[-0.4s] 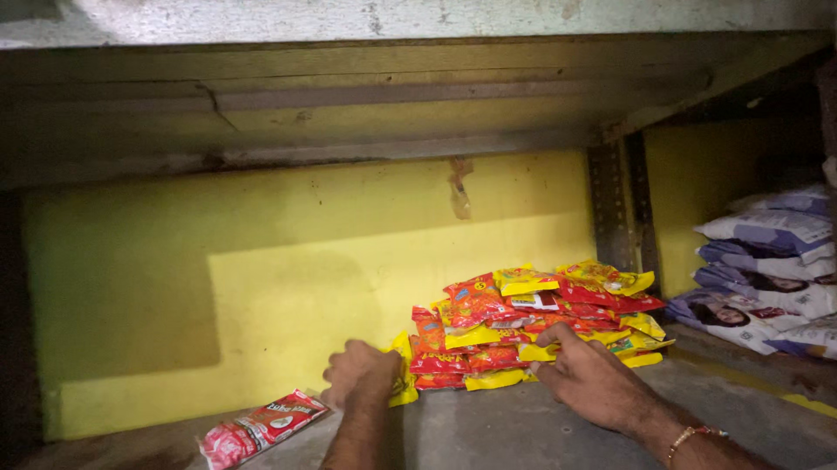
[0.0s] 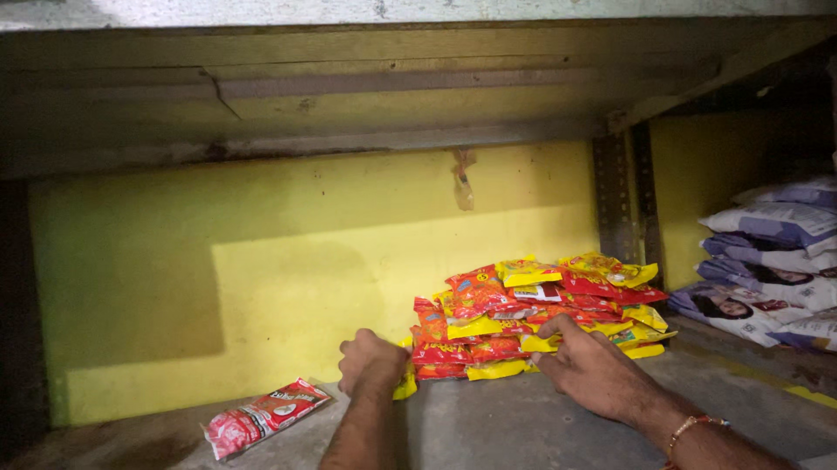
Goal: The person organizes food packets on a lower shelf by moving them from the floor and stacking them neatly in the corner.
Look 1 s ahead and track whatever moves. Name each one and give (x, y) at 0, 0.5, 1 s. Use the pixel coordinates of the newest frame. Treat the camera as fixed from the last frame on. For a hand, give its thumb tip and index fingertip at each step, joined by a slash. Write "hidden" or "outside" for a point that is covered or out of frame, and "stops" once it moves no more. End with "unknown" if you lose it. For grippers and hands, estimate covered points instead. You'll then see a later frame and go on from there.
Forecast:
yellow snack packet: (404, 371) (407, 370) (381, 376)
left hand: (405, 348)/(373, 343) (390, 319)/(371, 339) (480, 317)/(458, 275)

